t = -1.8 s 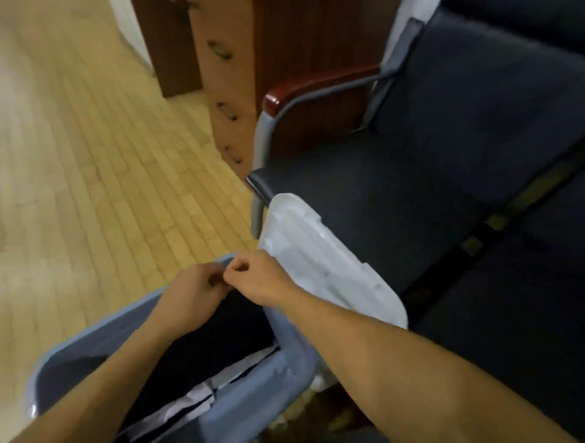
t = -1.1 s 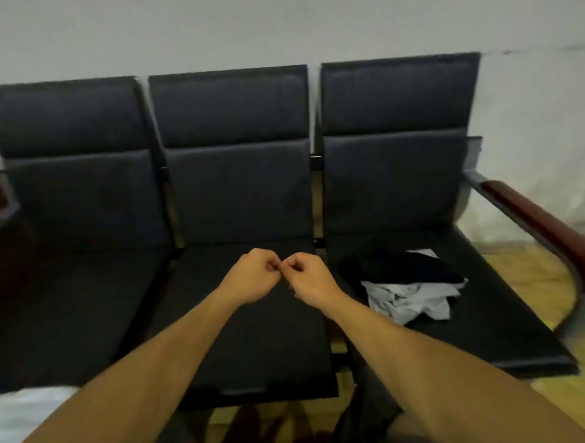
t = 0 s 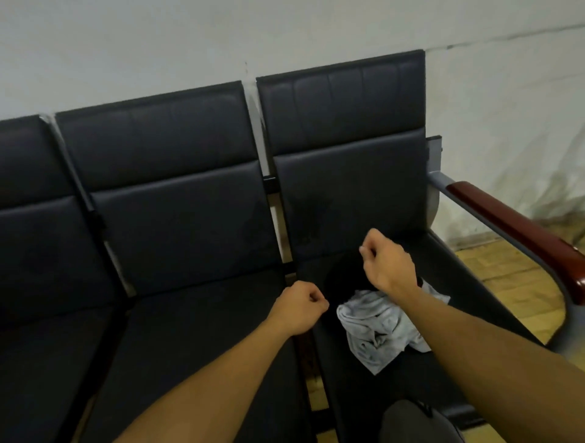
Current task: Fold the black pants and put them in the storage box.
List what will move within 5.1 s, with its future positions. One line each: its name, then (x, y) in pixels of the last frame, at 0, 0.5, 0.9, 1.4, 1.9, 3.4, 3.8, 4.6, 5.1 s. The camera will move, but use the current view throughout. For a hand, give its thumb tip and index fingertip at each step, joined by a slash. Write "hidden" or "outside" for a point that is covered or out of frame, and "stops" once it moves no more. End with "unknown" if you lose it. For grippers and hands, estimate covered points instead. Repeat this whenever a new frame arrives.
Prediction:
black garment: (361, 274) (205, 355) outside (31, 441) (53, 440) (53, 404) outside outside (93, 248)
left hand: (327, 301)/(326, 305) (219, 288)/(208, 289) (94, 310)/(103, 315) (48, 305)/(64, 319) (97, 360)/(83, 307) outside outside outside outside
right hand: (363, 246)/(367, 252) (221, 221)/(222, 224) (97, 297)/(99, 277) (100, 282)/(95, 277) (90, 290)/(74, 281) (181, 342)/(187, 345) (110, 388)/(113, 387) (52, 343)/(30, 350) (230, 119)/(222, 111)

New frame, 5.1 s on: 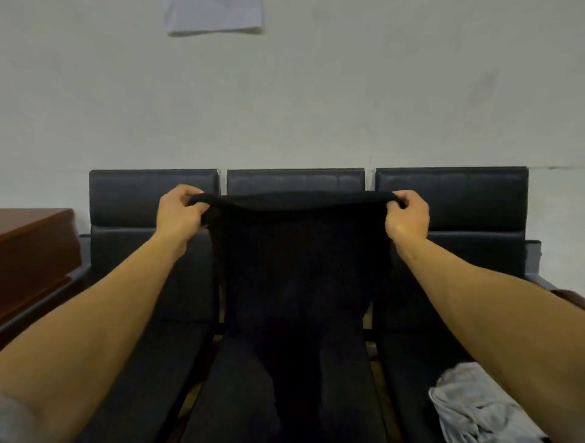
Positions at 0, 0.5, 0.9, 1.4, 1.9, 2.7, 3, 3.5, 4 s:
black garment: (297, 274) (300, 428) outside (297, 437) (295, 357) (297, 402) (297, 401) (330, 390) (315, 404)
left hand: (206, 206)/(206, 198) outside outside/(254, 429) (254, 388)/(247, 364) (246, 284)/(237, 279) outside/(191, 436) (209, 442)/outside (362, 435)/(360, 415) outside
right hand: (392, 203)/(388, 197) outside outside/(340, 429) (335, 389)/(345, 366) (333, 288)/(337, 283) outside/(348, 424) outside/(322, 440) (346, 439)/(346, 438) (341, 423)/(353, 432)

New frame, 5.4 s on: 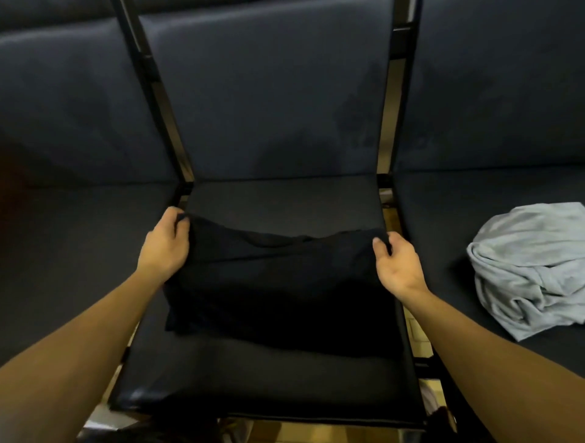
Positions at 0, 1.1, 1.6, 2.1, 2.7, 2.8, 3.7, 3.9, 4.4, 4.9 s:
black garment: (282, 288) (282, 277) (288, 274) (282, 277) (232, 274) (205, 271) (302, 291) (305, 295) (304, 292) (299, 290)
left hand: (185, 217)/(188, 223) (232, 287)/(228, 255) (288, 306)/(273, 277) (309, 346)/(279, 289) (305, 333)/(265, 288) (298, 327)/(257, 302) (285, 306)/(284, 321) (282, 289)/(276, 313) (267, 290)/(280, 277) (288, 288)/(267, 257)
right hand: (377, 237)/(386, 233) (338, 289)/(336, 262) (354, 286)/(383, 250) (360, 296)/(357, 280) (274, 238)/(268, 212) (224, 229)/(212, 204) (304, 311)/(303, 292) (316, 298)/(312, 285) (305, 250)/(303, 243) (303, 287)/(298, 254)

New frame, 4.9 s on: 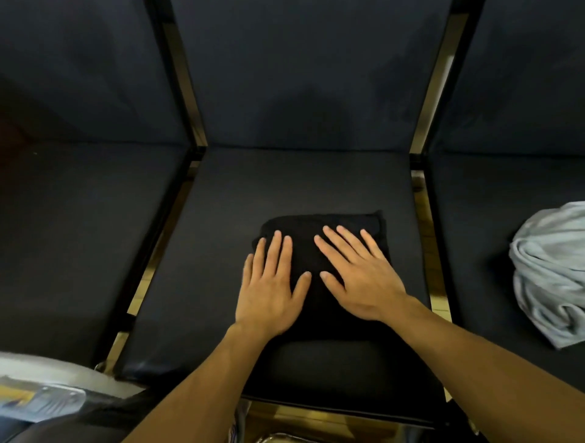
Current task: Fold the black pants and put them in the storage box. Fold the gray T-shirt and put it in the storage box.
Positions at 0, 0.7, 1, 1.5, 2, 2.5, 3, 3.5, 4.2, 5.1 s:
black garment: (318, 274) (323, 277) (330, 299) outside hidden outside outside outside outside hidden
gray T-shirt: (552, 269) (552, 269) (552, 269) (552, 269) hidden hidden hidden hidden hidden outside
left hand: (307, 271)/(286, 236) (288, 276)/(299, 257) (281, 302)/(292, 266) outside/(73, 300) unknown
right hand: (324, 272)/(320, 235) (350, 282)/(342, 256) (365, 296)/(347, 275) (329, 378)/(304, 199) outside outside (57, 442)/(15, 428) outside/(26, 434) outside outside

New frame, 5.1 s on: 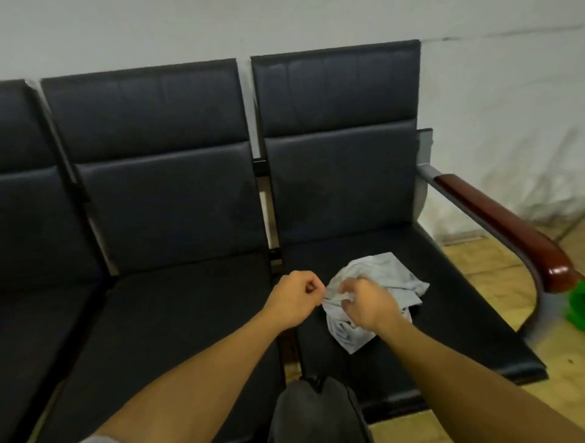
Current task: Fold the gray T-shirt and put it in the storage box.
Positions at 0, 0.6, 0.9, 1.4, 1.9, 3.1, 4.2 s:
gray T-shirt: (373, 290) (359, 295) (346, 268) (130, 352) outside (118, 415) (114, 403)
left hand: (321, 290)/(326, 294) (320, 283)/(323, 284) (324, 232)/(312, 214) (101, 207)/(115, 215) outside (45, 360)/(73, 351) (15, 358)/(31, 356)
right hand: (342, 301)/(337, 291) (345, 251)/(346, 253) (295, 185)/(296, 185) (120, 171)/(123, 162) (39, 383)/(67, 379) (136, 277)/(149, 256) (175, 234)/(152, 232)

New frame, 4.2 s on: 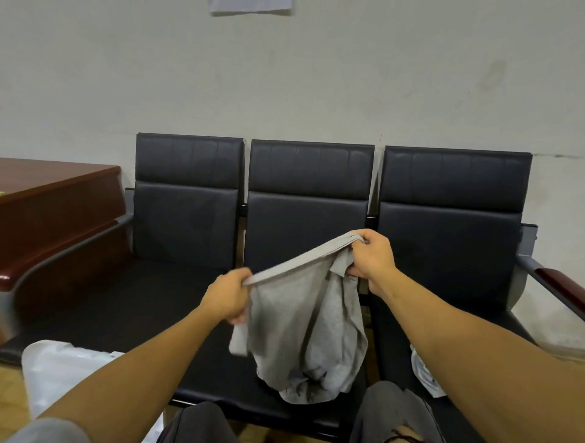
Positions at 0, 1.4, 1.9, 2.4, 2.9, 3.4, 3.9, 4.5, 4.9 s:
gray T-shirt: (306, 324) (298, 311) (300, 349) (298, 332) (292, 275) (295, 309) (295, 326) (324, 324) (309, 346)
left hand: (248, 286)/(255, 288) (255, 345)/(252, 339) (275, 337)/(268, 335) (261, 300)/(256, 299) (257, 216)/(255, 217) (242, 329)/(236, 324) (229, 363)/(226, 367) (336, 337)/(336, 337) (327, 384)/(318, 382)
right hand: (354, 242)/(343, 237) (346, 354)/(345, 359) (336, 348)/(336, 339) (330, 308)/(340, 303) (339, 223)/(340, 225) (345, 358)/(347, 352) (321, 386)/(312, 363) (341, 351)/(341, 359) (338, 352)/(333, 356)

